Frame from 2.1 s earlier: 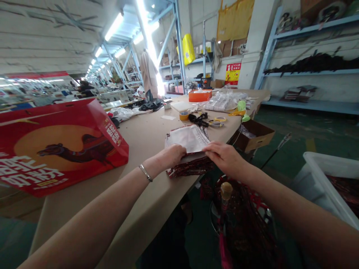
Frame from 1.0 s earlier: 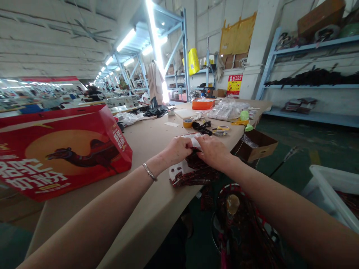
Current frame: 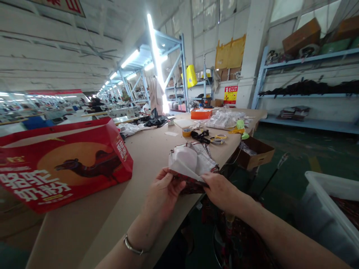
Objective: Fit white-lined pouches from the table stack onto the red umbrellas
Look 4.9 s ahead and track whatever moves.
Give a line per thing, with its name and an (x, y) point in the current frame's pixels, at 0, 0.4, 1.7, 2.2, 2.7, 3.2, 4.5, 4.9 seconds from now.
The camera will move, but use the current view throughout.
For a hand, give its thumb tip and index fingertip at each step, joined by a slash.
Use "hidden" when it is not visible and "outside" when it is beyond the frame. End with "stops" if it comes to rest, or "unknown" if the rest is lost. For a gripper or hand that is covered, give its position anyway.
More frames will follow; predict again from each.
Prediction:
white-lined red patterned pouch: (186, 166) (205, 202) (241, 214) (228, 203) (259, 202) (266, 251) stops
white-lined red patterned pouch: (203, 155) (203, 155) (203, 155) (203, 155) (203, 155) (193, 159) (237, 208) (234, 227)
left hand: (176, 171)/(172, 171) (202, 221)/(199, 233) (231, 223)/(222, 205) (212, 205)/(216, 204) (192, 178)/(193, 176) (191, 175)/(194, 179) (225, 197)/(223, 202) (223, 221)/(225, 227)
right hand: (204, 184)/(198, 184) (223, 207)/(218, 206) unknown

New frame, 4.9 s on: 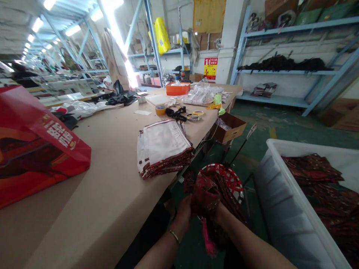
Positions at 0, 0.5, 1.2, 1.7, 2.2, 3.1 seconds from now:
white-lined red patterned pouch: (205, 196) (203, 184) (194, 172) (226, 192) (218, 218) (218, 218)
left hand: (197, 192)/(198, 196) (184, 177)/(186, 174) (189, 188)/(193, 186) (161, 164)/(163, 159) (159, 154)/(160, 159) (154, 154)/(158, 158)
right hand: (206, 189)/(201, 198) (208, 179)/(202, 182) (204, 190)/(195, 173) (225, 185)/(223, 185) (188, 154)/(183, 152) (171, 148)/(170, 152)

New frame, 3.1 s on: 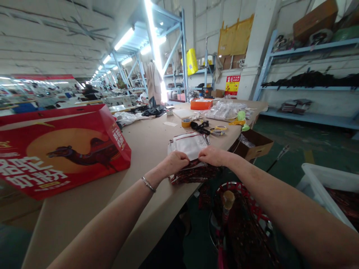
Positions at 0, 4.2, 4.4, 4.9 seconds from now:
white-lined red patterned pouch: (190, 149) (232, 181) (265, 158) (248, 229)
left hand: (187, 163)/(189, 167) (217, 184)/(212, 182) (194, 157)/(193, 156) (185, 164)/(186, 167)
right hand: (200, 159)/(199, 163) (241, 192)/(236, 189) (274, 159)/(264, 159) (252, 214)/(253, 211)

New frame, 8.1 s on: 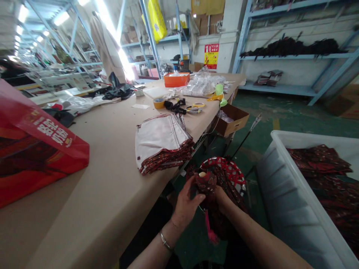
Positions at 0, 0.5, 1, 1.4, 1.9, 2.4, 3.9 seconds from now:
white-lined red patterned pouch: (205, 188) (199, 186) (197, 186) (182, 127) (227, 198) (221, 219) hidden
white-lined red patterned pouch: (161, 137) (161, 137) (161, 137) (161, 137) (161, 137) (165, 136) (173, 184)
left hand: (200, 191)/(197, 179) (194, 185)/(193, 184) (191, 186)/(190, 180) (140, 136)/(146, 124) (159, 155)/(163, 152) (154, 146)/(158, 147) (167, 208)/(164, 219)

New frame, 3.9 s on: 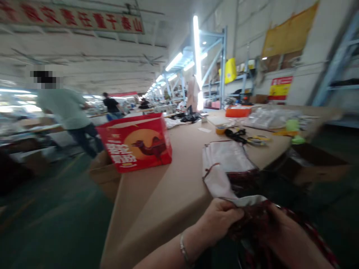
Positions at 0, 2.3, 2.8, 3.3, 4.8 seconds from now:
white-lined red patterned pouch: (238, 200) (266, 216) (289, 185) (299, 266) (290, 245)
left hand: (245, 211)/(240, 219) (257, 224)/(256, 221) (265, 173)/(273, 180) (211, 169)/(212, 168) (222, 157)/(223, 158)

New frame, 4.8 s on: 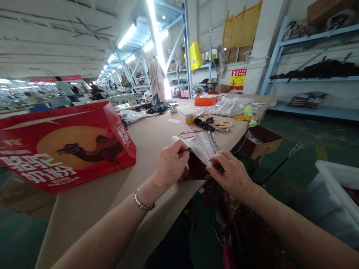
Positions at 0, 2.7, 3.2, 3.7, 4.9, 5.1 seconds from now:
white-lined red patterned pouch: (197, 151) (220, 197) (235, 186) (259, 219) (250, 236) (250, 236)
right hand: (205, 168)/(205, 164) (233, 199)/(229, 202) (246, 189)/(240, 184) (264, 204)/(262, 207) (198, 172)/(200, 172) (193, 171)/(194, 170)

